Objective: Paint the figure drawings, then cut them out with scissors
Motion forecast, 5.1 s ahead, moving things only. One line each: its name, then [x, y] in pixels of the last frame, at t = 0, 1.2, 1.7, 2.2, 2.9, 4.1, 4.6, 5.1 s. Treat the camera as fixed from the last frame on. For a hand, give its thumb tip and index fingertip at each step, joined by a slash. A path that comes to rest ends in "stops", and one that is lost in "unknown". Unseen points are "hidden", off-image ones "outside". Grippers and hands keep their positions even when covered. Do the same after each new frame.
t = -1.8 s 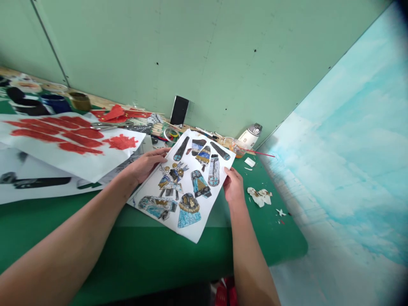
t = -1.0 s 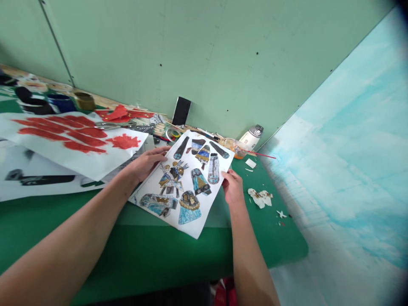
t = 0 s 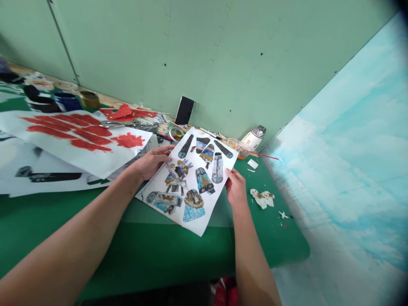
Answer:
white sheet with colored figure drawings: [191, 178] [191, 177] [195, 178] [210, 165] [217, 158] [195, 156] [183, 114] [155, 101]
left hand: [174, 161]/[180, 149] [177, 158]/[176, 156] [178, 156]/[180, 155] [168, 141]/[176, 153] [197, 183]/[201, 182] [174, 194]/[177, 197] [177, 148]/[177, 153] [149, 138]/[153, 138]
right hand: [226, 169]/[227, 172] [226, 169]/[226, 171] [227, 169]/[226, 167] [239, 167]/[238, 165] [244, 166]/[242, 166] [245, 182]/[227, 181] [228, 186]/[217, 189] [223, 187]/[216, 190]

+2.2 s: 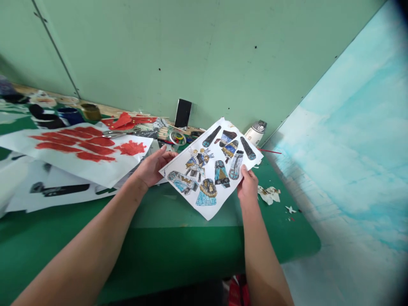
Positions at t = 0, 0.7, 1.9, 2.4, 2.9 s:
white sheet with colored figure drawings: [212, 166] [219, 158] [196, 158] [180, 118] [151, 108]
left hand: [169, 145]/[178, 157] [200, 185]/[204, 183] [178, 198]/[182, 201] [177, 152]/[178, 157] [149, 145]/[154, 144]
right hand: [242, 165]/[241, 163] [246, 164]/[244, 163] [247, 180]/[230, 181] [232, 186]/[221, 189] [227, 187]/[220, 190]

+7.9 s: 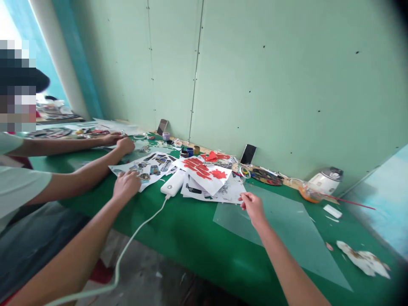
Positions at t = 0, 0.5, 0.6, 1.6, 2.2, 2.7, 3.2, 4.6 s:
right hand: [240, 192]/[240, 197] [257, 216]/[255, 217] [260, 220]/[258, 221] [269, 225]/[268, 225] stops

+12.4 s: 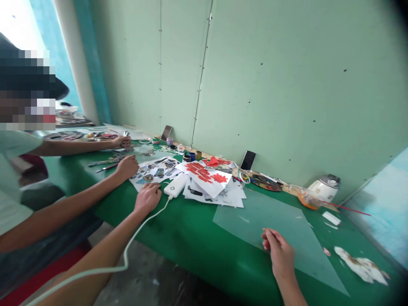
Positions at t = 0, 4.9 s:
left hand: [159, 189]/[162, 187] [138, 172]/[140, 170]

